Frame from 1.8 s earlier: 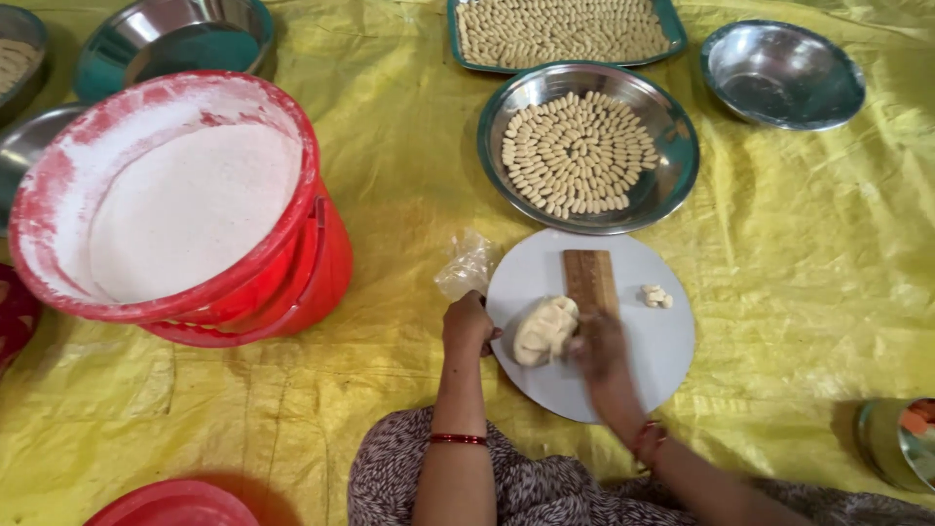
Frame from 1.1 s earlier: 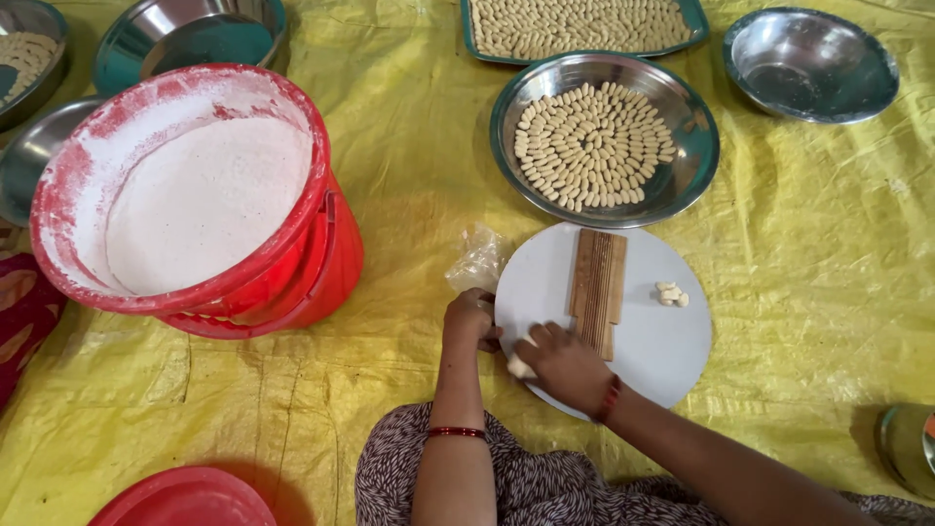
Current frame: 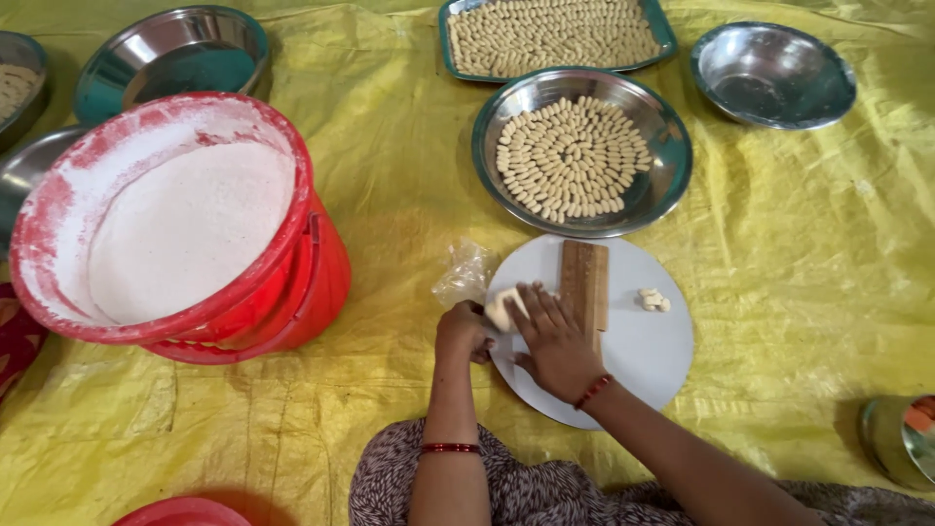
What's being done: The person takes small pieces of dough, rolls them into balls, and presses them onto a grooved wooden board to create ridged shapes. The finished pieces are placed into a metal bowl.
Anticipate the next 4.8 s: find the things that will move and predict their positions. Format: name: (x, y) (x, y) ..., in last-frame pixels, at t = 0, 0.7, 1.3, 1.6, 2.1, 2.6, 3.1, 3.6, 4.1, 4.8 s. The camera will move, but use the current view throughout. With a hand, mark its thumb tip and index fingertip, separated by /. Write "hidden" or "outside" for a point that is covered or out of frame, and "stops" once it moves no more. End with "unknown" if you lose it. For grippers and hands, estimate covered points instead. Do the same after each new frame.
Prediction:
large dough lump: (504, 308) (521, 332) stops
grooved wooden board: (583, 300) (583, 300) (583, 300) (583, 300) (583, 300) (583, 300) (583, 300) (583, 300) (594, 279) (593, 293)
small dough piece: hidden (681, 290) hidden hidden hidden hidden (602, 347) (584, 327) (656, 278) (640, 303)
left hand: (491, 328)/(489, 319) (583, 272)/(593, 258) (597, 291)/(616, 262) (580, 291)/(609, 245) (593, 295)/(628, 274) (568, 289)/(620, 272) (559, 289)/(612, 280) (533, 269)/(593, 248) (625, 315)/(625, 298) (610, 351)/(611, 317)
right hand: (511, 354)/(510, 301) (675, 292)/(680, 282) (586, 330)/(592, 257) (575, 330)/(590, 260) (590, 324)/(600, 261) (585, 352)/(584, 283) (706, 278)/(635, 240) (599, 340)/(600, 313) (656, 278)/(653, 271) (638, 302)/(642, 290)

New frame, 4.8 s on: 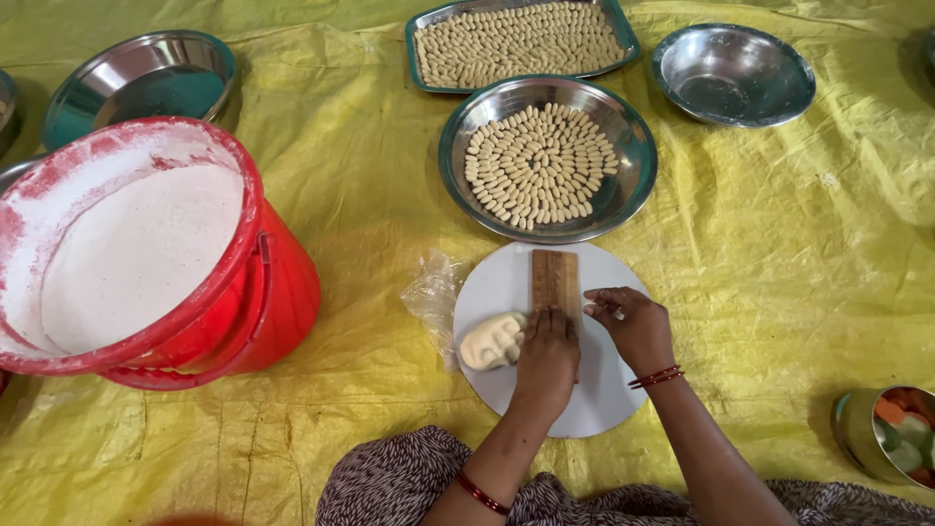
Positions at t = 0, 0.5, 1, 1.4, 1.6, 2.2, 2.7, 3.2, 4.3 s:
grooved wooden board: (555, 300) (572, 332) (560, 313) stops
small dough piece: (590, 308) (571, 322) (567, 314) (564, 296) (564, 295) (600, 197) (589, 198) stops
left hand: (563, 358)/(563, 324) (547, 351)/(549, 295) (557, 359)/(546, 318) (546, 356)/(540, 314) (553, 360)/(540, 301) (549, 352)/(527, 294) (548, 350)/(525, 292) (538, 342)/(518, 292) (566, 307)/(597, 292)
right hand: (588, 308)/(591, 295) (577, 320)/(578, 311) (571, 312)/(579, 283) (565, 282)/(574, 265) (558, 279)/(569, 276) (590, 190)/(601, 196) (569, 189)/(589, 194) (591, 194)/(598, 191) (552, 332)/(553, 284)

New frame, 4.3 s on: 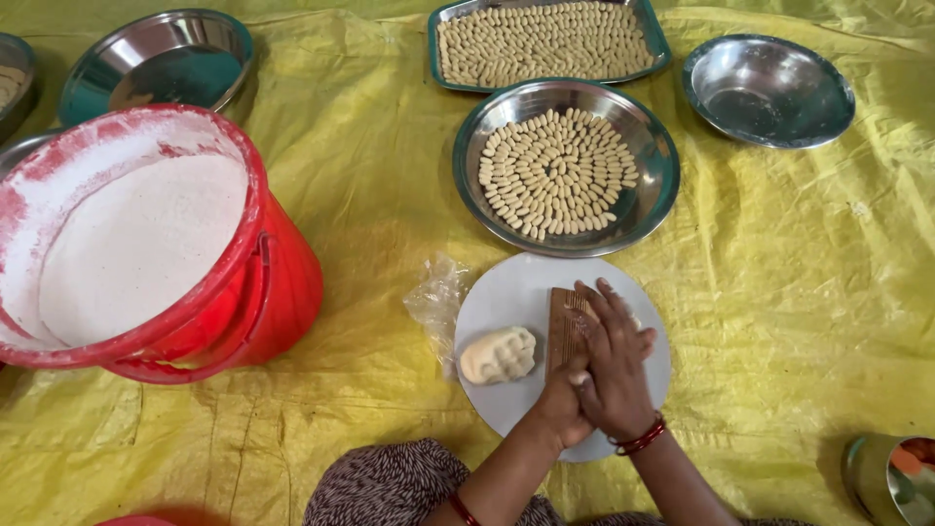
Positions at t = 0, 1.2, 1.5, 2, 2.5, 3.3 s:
small dough piece: hidden hidden hidden hidden (546, 379) (567, 352)
left hand: (574, 337)/(608, 321) (562, 345)/(584, 291) (526, 317)/(593, 302) (528, 324)/(582, 345) (487, 312)/(558, 289) (549, 398)/(550, 370)
right hand: (558, 367)/(563, 318) (529, 412)/(531, 332) (522, 395)/(531, 325) (545, 378)/(511, 328) (546, 396)/(548, 372) (572, 349)/(573, 342)

